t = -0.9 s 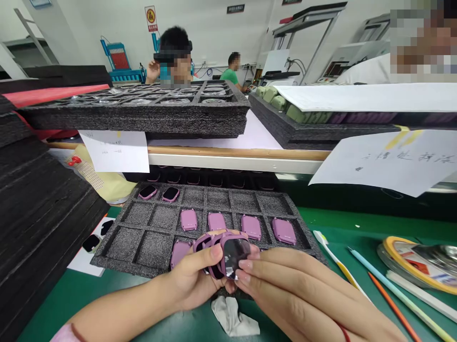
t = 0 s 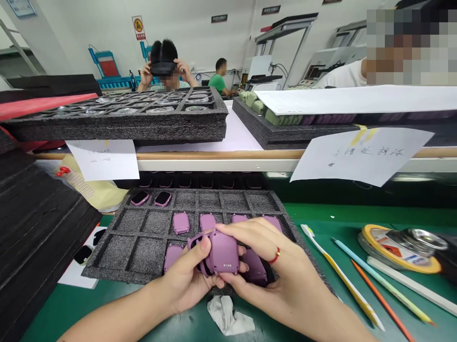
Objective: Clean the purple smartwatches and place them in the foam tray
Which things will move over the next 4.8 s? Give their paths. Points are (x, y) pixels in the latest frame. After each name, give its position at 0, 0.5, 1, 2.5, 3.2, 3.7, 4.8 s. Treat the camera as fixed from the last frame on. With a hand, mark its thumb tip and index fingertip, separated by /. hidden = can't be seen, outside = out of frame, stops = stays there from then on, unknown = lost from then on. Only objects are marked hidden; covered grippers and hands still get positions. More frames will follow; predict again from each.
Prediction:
purple smartwatch: (224, 253) (261, 197) (259, 203) stops
purple smartwatch: (206, 251) (206, 251) (214, 250) (213, 246) (212, 245) (213, 247) (217, 248)
clear screen film: hidden hidden hidden (225, 197) (235, 228) hidden hidden
left hand: (209, 235)/(231, 244) (203, 224)/(222, 239) (208, 226)/(225, 244) (202, 223)/(225, 234) (200, 222)/(223, 239) (202, 226)/(221, 242) (205, 222)/(227, 239)
right hand: (231, 259)/(220, 226) (266, 198)/(259, 189) (218, 268)/(225, 264) (238, 232)/(237, 199) (246, 256)/(231, 242) unknown

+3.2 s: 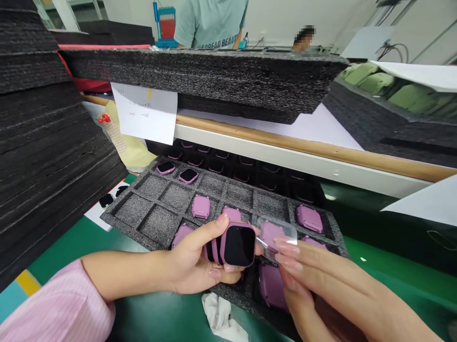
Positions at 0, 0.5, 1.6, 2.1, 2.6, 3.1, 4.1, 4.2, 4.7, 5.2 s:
purple smartwatch: (239, 245) (239, 247) (241, 250) (321, 233) (270, 205) stops
purple smartwatch: (218, 249) (218, 249) (219, 249) (227, 241) (248, 249) (242, 243) (240, 246) stops
purple smartwatch: (209, 251) (210, 251) hidden (213, 248) (220, 251) (219, 248) (214, 250) stops
left hand: (231, 212)/(253, 243) (233, 218)/(247, 244) (237, 214)/(255, 244) (241, 221)/(248, 231) (243, 214)/(270, 244) (241, 212)/(262, 246) (233, 209)/(265, 263) (232, 209)/(264, 261) (231, 211)/(258, 249) (229, 215)/(259, 242)

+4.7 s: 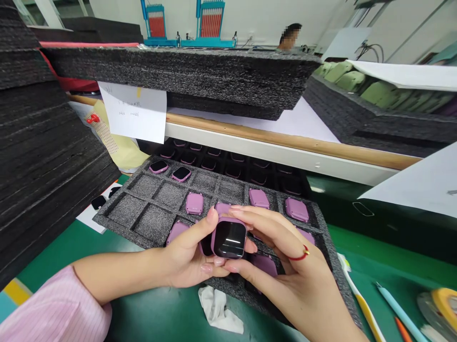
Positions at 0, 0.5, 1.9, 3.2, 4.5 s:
purple smartwatch: (230, 238) (230, 240) (233, 240) (230, 190) (230, 190)
purple smartwatch: (207, 244) (208, 245) (209, 244) (229, 236) (229, 242)
left hand: (220, 205)/(247, 240) (219, 209)/(248, 234) (228, 205)/(253, 243) (230, 204)/(242, 235) (220, 203)/(250, 234)

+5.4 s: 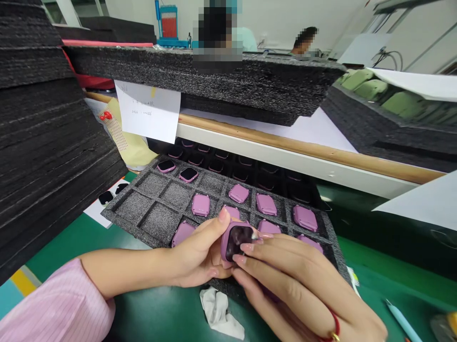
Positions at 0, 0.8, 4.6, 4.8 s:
purple smartwatch: (238, 243) (237, 245) (212, 180) (212, 180)
stack of purple smartwatches: hidden hidden (261, 211) (251, 221)
left hand: (236, 208)/(250, 244) (248, 215)/(254, 241) (259, 237)/(265, 260) (235, 192)/(258, 213)
right hand: (245, 264)/(240, 257) (235, 258)/(242, 222) (231, 210)/(239, 179) (230, 219)/(238, 188)

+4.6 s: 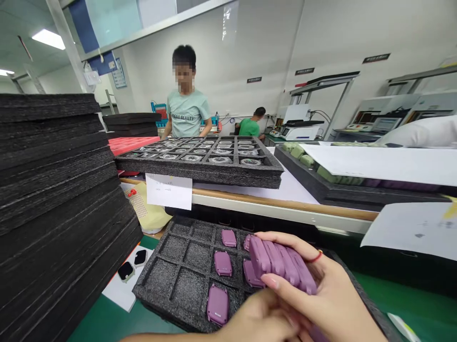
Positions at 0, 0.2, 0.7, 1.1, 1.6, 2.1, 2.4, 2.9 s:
stack of purple smartwatches: (281, 265) (277, 275) (278, 287) (283, 289) (287, 292) (288, 294) (291, 302) (291, 312)
left hand: (288, 289)/(305, 318) (257, 250)/(280, 266) (257, 254)/(279, 266) (266, 261)/(280, 272) (263, 263)/(280, 269) (268, 263)/(281, 264) (316, 329)/(293, 283) outside/(289, 294)
right hand: (259, 267)/(256, 238) (260, 276)/(258, 245) (265, 289)/(256, 252) (258, 298)/(261, 241) (262, 302)/(268, 241) (263, 304)/(279, 238) (274, 323)/(292, 241) outside/(302, 249)

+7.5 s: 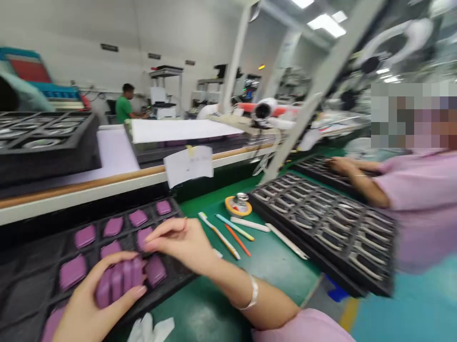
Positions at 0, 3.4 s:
right hand: (145, 253)/(146, 248) (183, 179)/(185, 175)

